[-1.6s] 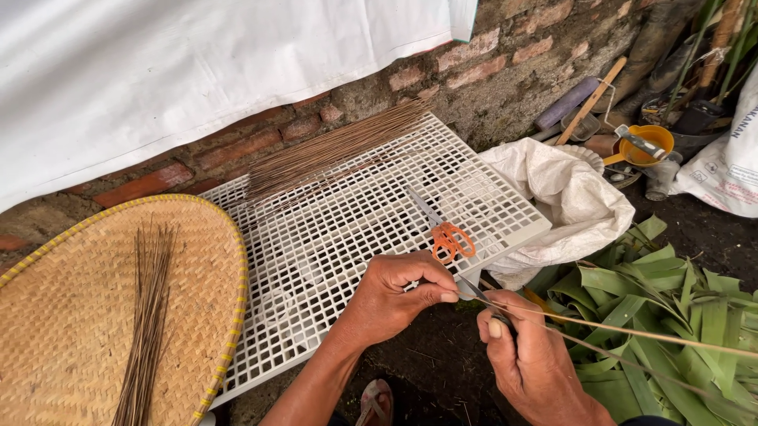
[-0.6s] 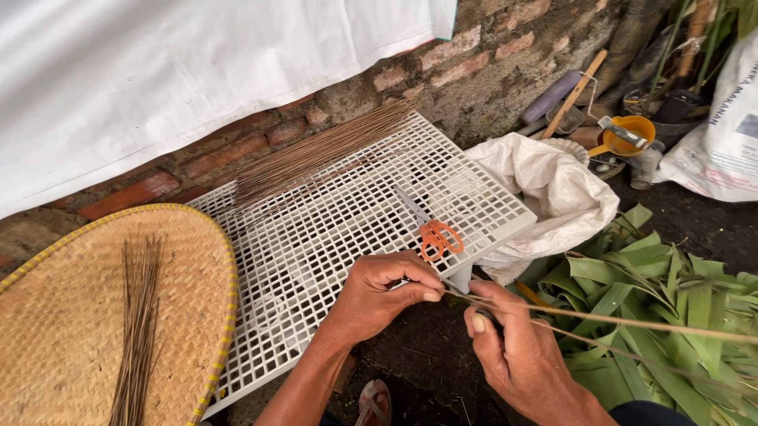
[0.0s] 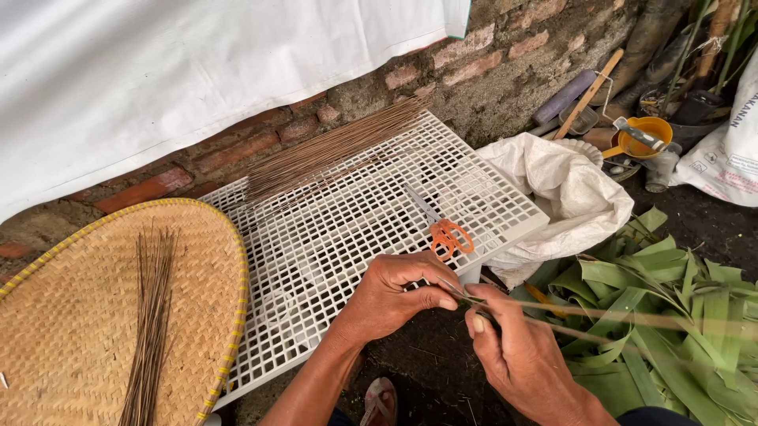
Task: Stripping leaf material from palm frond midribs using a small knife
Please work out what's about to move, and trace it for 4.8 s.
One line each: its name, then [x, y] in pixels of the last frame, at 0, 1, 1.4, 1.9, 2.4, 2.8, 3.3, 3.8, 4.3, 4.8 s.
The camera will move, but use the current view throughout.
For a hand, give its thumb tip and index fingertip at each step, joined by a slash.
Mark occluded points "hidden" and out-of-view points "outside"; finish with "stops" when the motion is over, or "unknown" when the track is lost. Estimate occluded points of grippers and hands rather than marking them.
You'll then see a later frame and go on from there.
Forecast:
small black-handled knife: [476, 303] [471, 302] [485, 283] [483, 273] [486, 274] [529, 237] [531, 232] [532, 229] [534, 225] [527, 223]
thin brown palm midrib: [563, 310] [549, 320] [514, 329] [492, 324] [480, 324] [482, 337] [286, 278] [70, 384] hidden hidden
left hand: [458, 301]/[456, 296] [453, 295]/[454, 297] [445, 272]/[431, 236] [477, 279]/[479, 296] [477, 286]/[481, 298] [494, 338]/[484, 350] [265, 259]/[266, 248] [58, 299]/[65, 307] [228, 213]/[220, 218] [317, 177]/[322, 156]
right hand: [479, 325]/[474, 289] [475, 322]/[469, 284] [491, 299]/[499, 266] [491, 296]/[500, 251] [490, 293]/[501, 249] [524, 238]/[539, 214] unknown

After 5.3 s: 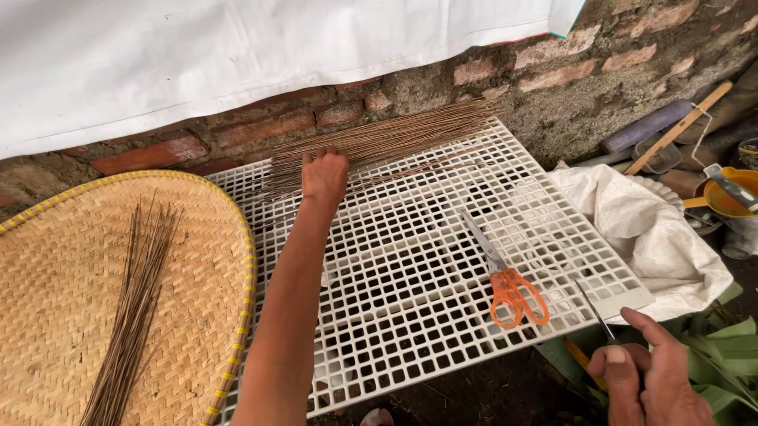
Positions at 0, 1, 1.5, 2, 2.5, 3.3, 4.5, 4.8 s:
small black-handled knife: [604, 325] [628, 338] [594, 369] [589, 373] [604, 402] [605, 365] [590, 421] outside
thin brown palm midrib: hidden [336, 102] [388, 218] [400, 203] [326, 224] [405, 300] [428, 364] [433, 348]
left hand: [334, 185]/[339, 169] [305, 154]/[334, 139] [428, 253]/[421, 257] [438, 252]/[433, 253] [537, 398]/[530, 411] [549, 390]/[550, 392] outside outside
right hand: [617, 344]/[632, 309] [638, 370]/[634, 331] [570, 379]/[538, 368] [549, 392]/[546, 396] [565, 410]/[566, 418] [579, 381]/[574, 374] outside/[556, 416] outside/[564, 420]

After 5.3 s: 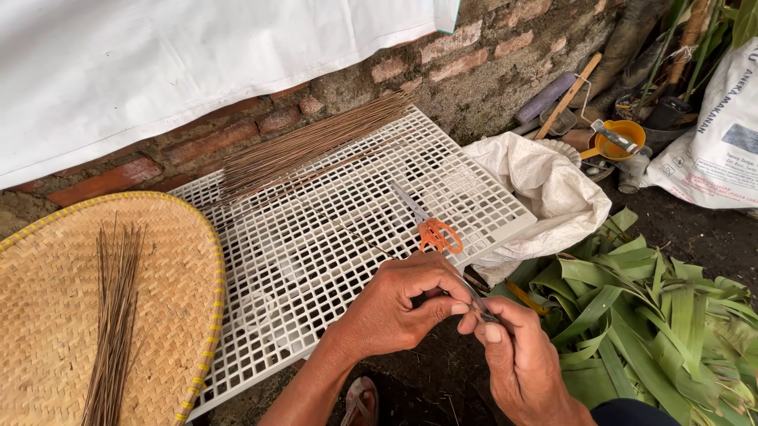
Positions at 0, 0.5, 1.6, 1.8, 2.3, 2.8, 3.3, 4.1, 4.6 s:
small black-handled knife: [482, 306] [477, 306] [471, 320] [481, 318] [482, 314] [482, 316] [480, 311] [482, 307] [480, 304]
right hand: [494, 333]/[484, 304] [491, 333]/[486, 305] [484, 332]/[478, 309] [486, 327]/[477, 313] [487, 324]/[481, 312] [486, 323]/[482, 315] stops

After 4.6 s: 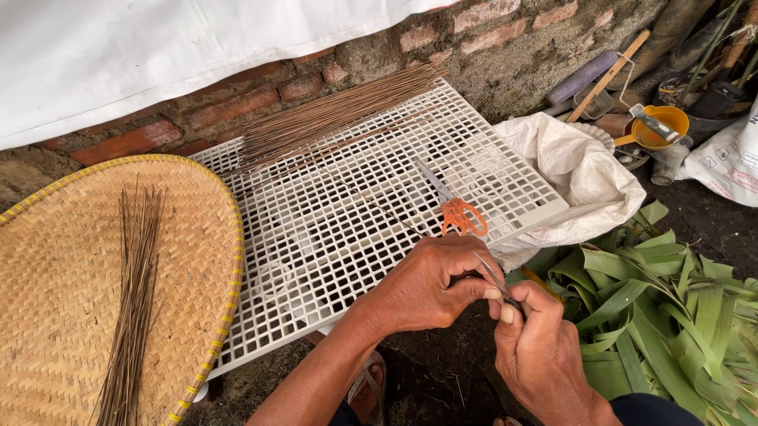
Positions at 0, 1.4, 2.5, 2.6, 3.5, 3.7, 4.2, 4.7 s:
small black-handled knife: [505, 292] [522, 303] [513, 290] [514, 289] [514, 296] [509, 302] [513, 294] [502, 294]
thin brown palm midrib: [417, 232] [423, 253] [417, 251] [418, 251] [455, 269] [465, 279] [479, 276] [488, 286]
left hand: [501, 284]/[494, 295] [509, 288]/[506, 291] [502, 282]/[502, 287] [499, 285]/[504, 278] [475, 275]/[486, 287] [470, 282]/[486, 294] [476, 278]/[483, 274] [483, 285]/[488, 290]
right hand: [505, 310]/[518, 293] [530, 333]/[535, 302] [511, 315]/[520, 282] [514, 317]/[526, 283] [522, 328]/[528, 303] [509, 321]/[511, 312] [518, 322]/[531, 288] [505, 320]/[518, 282]

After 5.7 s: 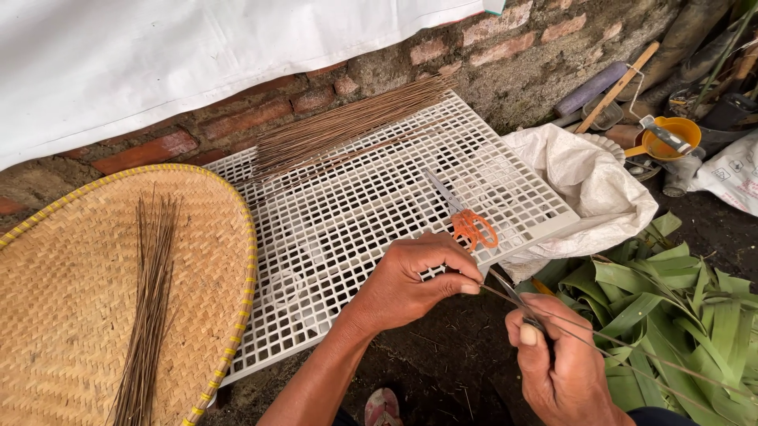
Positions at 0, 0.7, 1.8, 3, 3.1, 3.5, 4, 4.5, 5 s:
small black-handled knife: [520, 304] [521, 297] [497, 314] [500, 319] [500, 319] [499, 320] [501, 316] [540, 270] [646, 211]
thin brown palm midrib: [509, 299] [529, 301] [490, 306] [489, 311] [489, 311] [489, 310] [492, 307] [500, 301] [426, 163]
left hand: [481, 286]/[478, 283] [479, 281]/[482, 275] [480, 284]/[478, 285] [481, 297]/[486, 299] [482, 295]/[487, 299] [480, 299]/[485, 300] [487, 302]/[488, 304] [493, 295]/[491, 301] [395, 199]/[403, 195]
right hand: [530, 327]/[516, 337] [529, 326]/[528, 287] [512, 330]/[507, 294] [513, 330]/[501, 297] [511, 329]/[499, 298] [511, 333]/[496, 302] [512, 329]/[499, 300] [545, 293]/[550, 257] [642, 238]/[642, 264]

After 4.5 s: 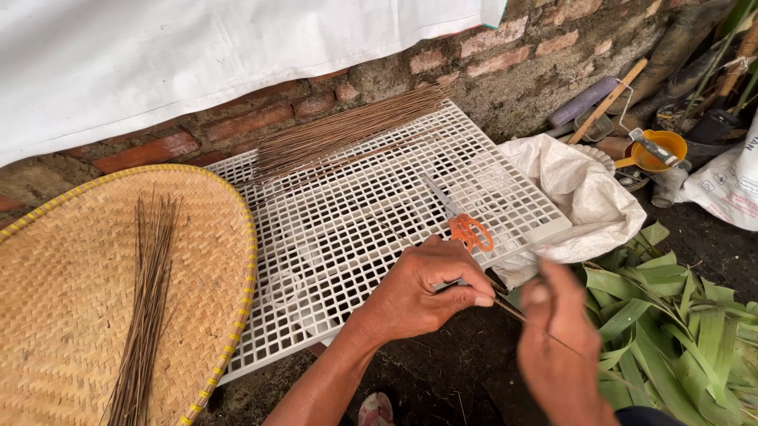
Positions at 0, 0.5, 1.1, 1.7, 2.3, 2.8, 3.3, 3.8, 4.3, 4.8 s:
small black-handled knife: [537, 275] [637, 220] [130, 328] [529, 230] [509, 233] [511, 226] [471, 203] [407, 166] [536, 235] [535, 268]
thin brown palm midrib: [500, 302] [430, 168] [487, 215] [492, 219] [491, 218] [477, 235] [475, 243] [473, 253] [471, 266] [498, 282]
thin split midrib strip: hidden hidden hidden hidden [569, 231] [505, 226] [338, 264] [155, 306] stops
left hand: [493, 296]/[490, 301] [400, 202]/[407, 198] [467, 221]/[474, 217] [479, 218]/[481, 224] [483, 219]/[481, 227] [452, 239]/[466, 245] [473, 256]/[485, 245] [453, 241]/[461, 247] [472, 259]/[482, 268] [492, 269]/[496, 281]
right hand: [542, 297]/[546, 262] [633, 247]/[633, 271] [120, 344]/[142, 333] [509, 239]/[512, 219] [504, 226]/[499, 218] [498, 242]/[493, 231] [282, 245]/[264, 239] [385, 188]/[381, 168] [534, 262]/[517, 247] [508, 288]/[505, 289]

